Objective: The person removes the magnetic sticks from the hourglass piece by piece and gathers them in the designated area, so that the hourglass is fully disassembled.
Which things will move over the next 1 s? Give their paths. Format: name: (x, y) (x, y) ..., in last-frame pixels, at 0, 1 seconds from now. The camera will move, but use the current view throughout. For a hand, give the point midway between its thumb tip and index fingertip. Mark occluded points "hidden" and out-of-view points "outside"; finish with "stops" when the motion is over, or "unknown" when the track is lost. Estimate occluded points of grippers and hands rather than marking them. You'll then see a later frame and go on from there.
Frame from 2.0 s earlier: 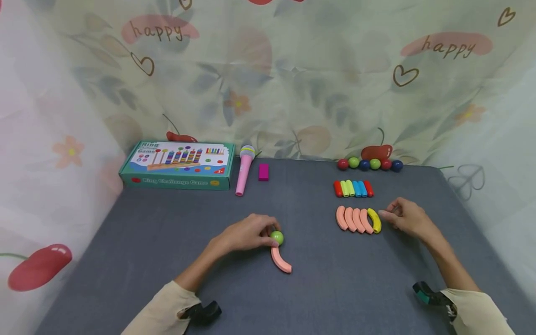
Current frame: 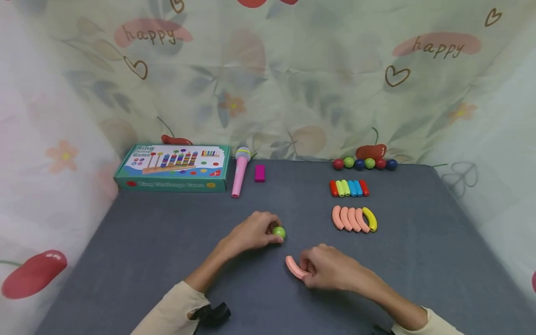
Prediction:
green magnetic ball: (280, 233) (308, 182)
left hand: (283, 233) (307, 184)

